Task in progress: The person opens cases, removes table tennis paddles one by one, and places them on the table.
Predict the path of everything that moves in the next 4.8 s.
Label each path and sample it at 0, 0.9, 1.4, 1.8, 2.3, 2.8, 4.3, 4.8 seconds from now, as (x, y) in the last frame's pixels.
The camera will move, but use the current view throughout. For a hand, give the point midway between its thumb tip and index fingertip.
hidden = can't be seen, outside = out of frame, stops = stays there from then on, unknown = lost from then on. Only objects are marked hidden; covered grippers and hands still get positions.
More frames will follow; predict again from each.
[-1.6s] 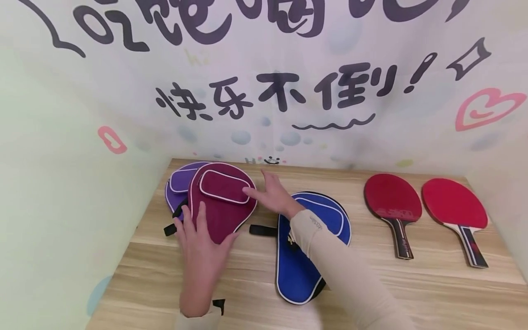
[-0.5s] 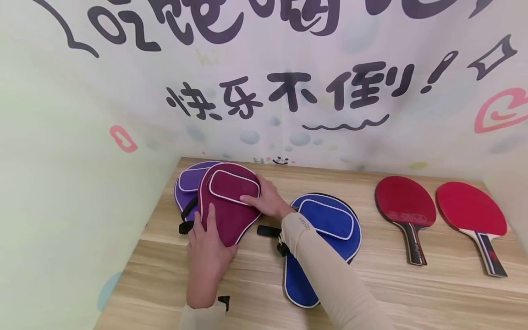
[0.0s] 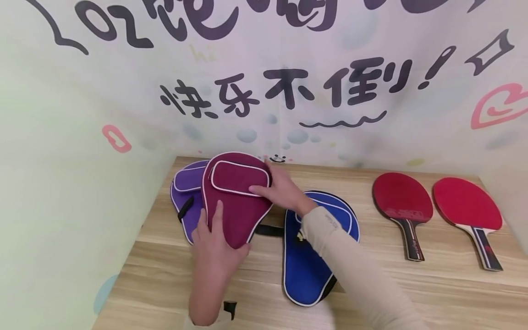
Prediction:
maroon paddle case: (234, 198) (324, 244) (333, 256) stops
left hand: (235, 223) (323, 280) (337, 294) (331, 287) (346, 272) stops
right hand: (255, 173) (347, 213) (354, 225) (353, 227) (354, 227) (352, 222) (294, 220) (295, 215)

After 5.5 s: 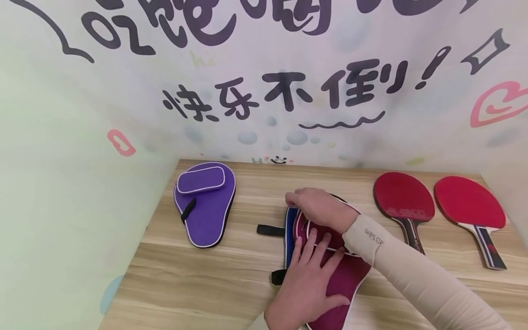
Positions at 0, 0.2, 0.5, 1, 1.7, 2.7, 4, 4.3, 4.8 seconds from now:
maroon paddle case: (332, 258) (332, 258) (333, 257) (334, 257) (333, 257) (323, 244) (316, 221) stops
right hand: (293, 206) (297, 204) (300, 201) (313, 197) (336, 199) (367, 218) (319, 295) (305, 294) (300, 293)

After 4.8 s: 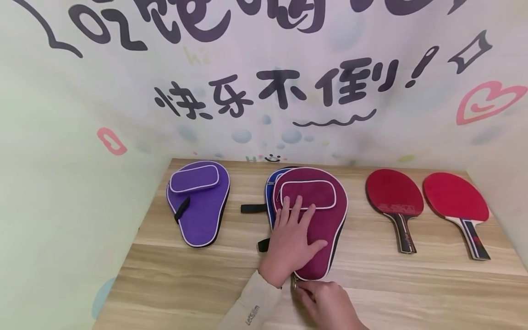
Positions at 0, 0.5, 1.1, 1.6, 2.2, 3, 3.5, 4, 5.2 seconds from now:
maroon paddle case: (311, 217) (311, 218) (310, 219) (309, 218) (296, 225) (277, 230) (277, 229) hidden hidden
left hand: (319, 223) (324, 227) (321, 227) (319, 227) (275, 231) (253, 245) (269, 241) unknown
right hand: (297, 289) (336, 248) (328, 252) (329, 254) (329, 255) (328, 255) (333, 242) (316, 244) (319, 247)

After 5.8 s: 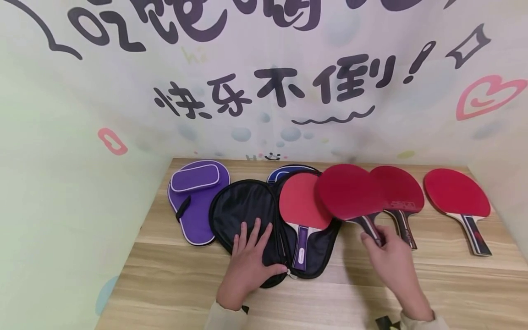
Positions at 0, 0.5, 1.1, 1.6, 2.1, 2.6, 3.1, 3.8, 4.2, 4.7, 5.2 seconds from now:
dark red paddle with black handle: (352, 200) (406, 196) (409, 197) (410, 200) (414, 201) stops
light red paddle with purple handle: (304, 212) (304, 212) (304, 212) (304, 212) (304, 212) (304, 212) (307, 212) (317, 210) (394, 190) (466, 198) (456, 202)
right hand: (365, 230) (413, 223) (416, 221) (416, 227) (386, 223) (313, 242) (299, 249) (329, 245) (399, 229) (465, 227) (458, 230)

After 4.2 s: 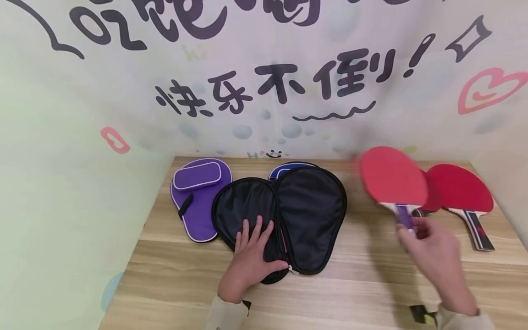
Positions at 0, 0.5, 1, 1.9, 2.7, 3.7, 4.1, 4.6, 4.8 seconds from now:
maroon paddle case: (280, 224) (280, 223) (280, 223) (280, 223) (280, 224) (301, 215) (307, 212) (310, 218) (310, 218)
light red paddle with purple handle: (395, 185) (469, 193) (459, 197) stops
right hand: (400, 225) (467, 222) (460, 225) (389, 206) (343, 203) (343, 197) (347, 195) (346, 199) (344, 203)

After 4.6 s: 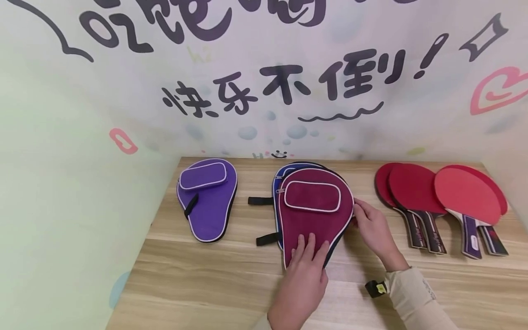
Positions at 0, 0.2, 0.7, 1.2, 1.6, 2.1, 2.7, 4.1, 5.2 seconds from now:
purple paddle case: (207, 197) (207, 197) (207, 197) (207, 197) (207, 197) (207, 197) (206, 195) (302, 214) (320, 235)
left hand: (324, 255) (322, 259) (320, 261) (278, 229) (214, 211) (195, 210) (200, 214) (292, 240) (305, 245)
right hand: (351, 200) (350, 205) (349, 208) (347, 187) (304, 164) (254, 164) (234, 179) (333, 200) (357, 219)

